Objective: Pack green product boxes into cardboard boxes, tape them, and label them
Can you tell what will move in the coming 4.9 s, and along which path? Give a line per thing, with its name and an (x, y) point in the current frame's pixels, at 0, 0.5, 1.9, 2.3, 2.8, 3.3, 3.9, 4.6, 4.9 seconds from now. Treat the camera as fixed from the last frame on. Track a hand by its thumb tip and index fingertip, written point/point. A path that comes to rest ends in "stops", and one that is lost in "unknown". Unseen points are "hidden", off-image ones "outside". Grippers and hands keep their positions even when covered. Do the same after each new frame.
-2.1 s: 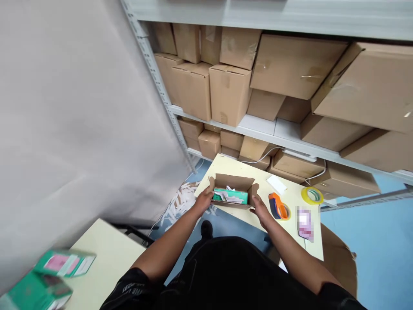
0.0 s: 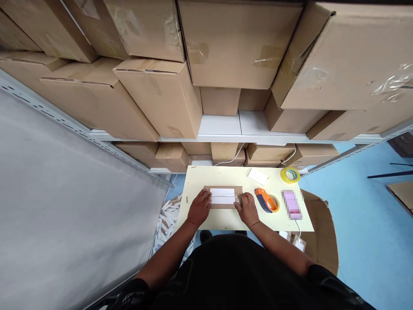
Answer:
orange and blue tape dispenser: (267, 201) (265, 200) (227, 194) (227, 195) (226, 197) (225, 197) (223, 195) (273, 198) (263, 199)
left hand: (210, 201)/(213, 193) (210, 200)/(213, 193) (209, 191)/(212, 190) (213, 191)/(214, 192) (198, 194)/(200, 194) (203, 194)/(206, 195) (219, 212)/(212, 186) (218, 209)/(211, 187) (216, 209)/(210, 187)
right hand: (236, 202)/(237, 196) (262, 206)/(264, 202) (227, 193)/(236, 197) (226, 195)/(234, 197) (225, 196)/(233, 198) (222, 195)/(230, 197) (219, 193)/(228, 195) (266, 195)/(275, 199) (257, 198)/(266, 198)

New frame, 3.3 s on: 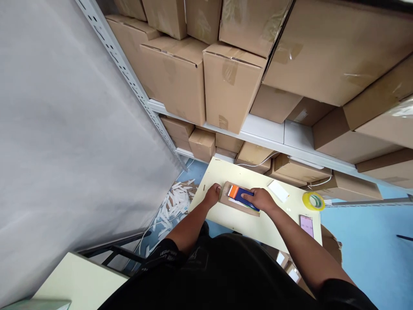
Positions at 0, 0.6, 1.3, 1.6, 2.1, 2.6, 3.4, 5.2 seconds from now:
orange and blue tape dispenser: (243, 197) (242, 195) (292, 216) (279, 213) (273, 216) (273, 217) (275, 219) (263, 249)
left hand: (220, 188)/(222, 190) (231, 209)/(231, 182) (230, 206)/(230, 183) (229, 206)/(229, 183) (229, 206)/(228, 183) (226, 192)/(220, 179) (221, 210)/(223, 199) (264, 198)/(262, 197)
right hand: (241, 195)/(247, 199) (238, 192)/(246, 197) (285, 211)/(293, 218) (273, 210)/(282, 214) (266, 202)/(272, 211) (268, 220)/(273, 222) (253, 218)/(254, 206) (269, 241)/(258, 248)

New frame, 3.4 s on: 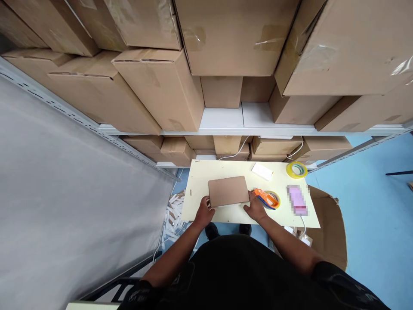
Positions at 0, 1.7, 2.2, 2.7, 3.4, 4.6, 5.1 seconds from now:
small cardboard shipping box: (228, 191) (231, 194) (229, 192) (230, 190) (226, 187) (222, 184) (219, 185)
orange and blue tape dispenser: (266, 199) (258, 231) (253, 229) (248, 227) hidden (243, 202) (244, 191)
left hand: (213, 208)/(212, 197) (251, 183)/(249, 183) (243, 186)/(242, 183) (227, 185)/(232, 174) (224, 210)/(224, 189) (232, 209)/(225, 189) (220, 200)/(219, 181)
right hand: (246, 205)/(245, 194) (264, 221)/(256, 231) unknown

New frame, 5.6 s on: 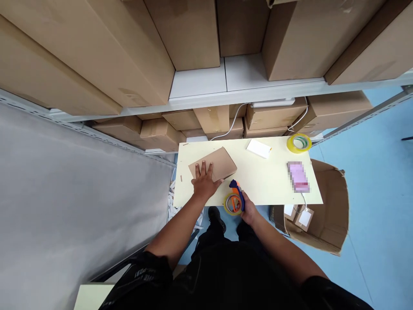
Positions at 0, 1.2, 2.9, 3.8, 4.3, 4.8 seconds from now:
small cardboard shipping box: (214, 167) (220, 164) (222, 166) (221, 172) (215, 179) (218, 179)
orange and blue tape dispenser: (234, 199) (235, 203) (227, 210) (265, 185) stops
left hand: (222, 179)/(212, 163) (234, 178)/(218, 165) (234, 166)/(217, 156) (229, 186)/(221, 163) (206, 182)/(196, 172) (206, 183)/(202, 169)
right hand: (241, 192)/(233, 194) (242, 196)/(234, 199) (232, 198)/(226, 204) (261, 192)/(265, 194) (256, 184)/(258, 181) (236, 179)/(239, 170)

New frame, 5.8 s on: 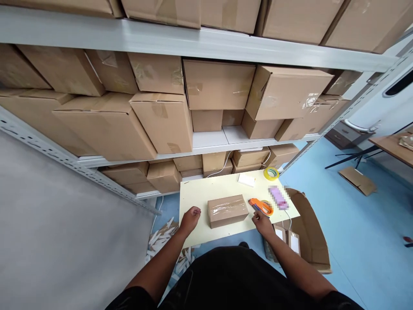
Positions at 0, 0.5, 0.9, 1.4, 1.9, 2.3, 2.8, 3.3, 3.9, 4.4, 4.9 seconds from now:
white shipping label: (247, 179) (247, 179) (247, 179) (247, 179) (248, 180) (245, 181) (250, 178) (261, 180) (263, 183) (258, 183) (261, 188)
left hand: (199, 213)/(201, 212) (229, 187)/(231, 187) (250, 186)/(249, 185) (252, 185)/(249, 182) (247, 178)/(242, 179) (238, 180)/(236, 181) (246, 178)/(244, 181) (259, 181)/(258, 181) (249, 185)/(252, 180) stops
right hand: (254, 218)/(253, 216) (259, 202)/(259, 205) (267, 197)/(265, 200) (270, 197)/(268, 199) (267, 195)/(265, 197) (266, 195)/(264, 198) (262, 188)/(261, 191) (264, 178)/(265, 183) (270, 188)/(271, 190) (262, 183)/(261, 180) (261, 184)/(262, 185)

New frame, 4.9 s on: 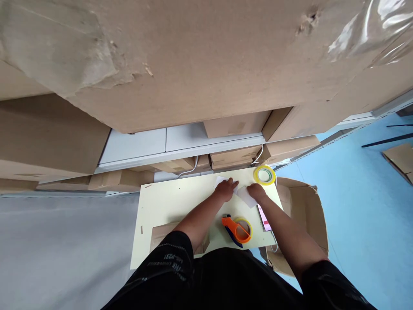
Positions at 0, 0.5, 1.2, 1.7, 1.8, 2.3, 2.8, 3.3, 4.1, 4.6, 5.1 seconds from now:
white shipping label: (246, 196) (239, 195) (151, 260) (119, 279) (123, 274) outside outside outside outside (132, 307) (131, 298)
left hand: (232, 191)/(239, 183) (231, 185)/(231, 192) (133, 266)/(138, 268) (89, 292)/(109, 281) (79, 292)/(94, 280) outside/(101, 309) outside/(105, 302) outside/(107, 303) outside/(115, 307) (118, 302)/(128, 291) (132, 286)/(136, 282)
right hand: (249, 189)/(250, 192) (249, 203)/(245, 202) (164, 275)/(154, 269) (133, 274)/(150, 255) (134, 276)/(149, 255) (132, 295)/(129, 282) (110, 294)/(139, 266) (96, 305)/(134, 275) (117, 294)/(146, 272) (132, 277)/(152, 250) (141, 272)/(145, 275)

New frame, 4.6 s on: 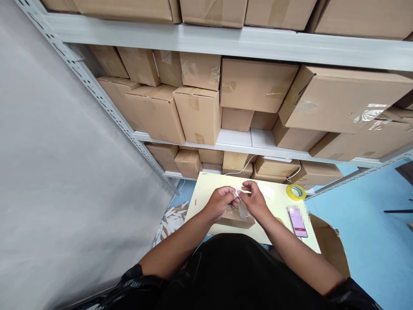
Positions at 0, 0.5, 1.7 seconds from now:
white shipping label: (241, 203) (235, 203) (208, 199)
left hand: (239, 195)/(236, 197) (234, 198)/(234, 199) (152, 220)/(154, 223)
right hand: (238, 191)/(244, 186) (239, 194)/(238, 198) (216, 191)/(217, 194)

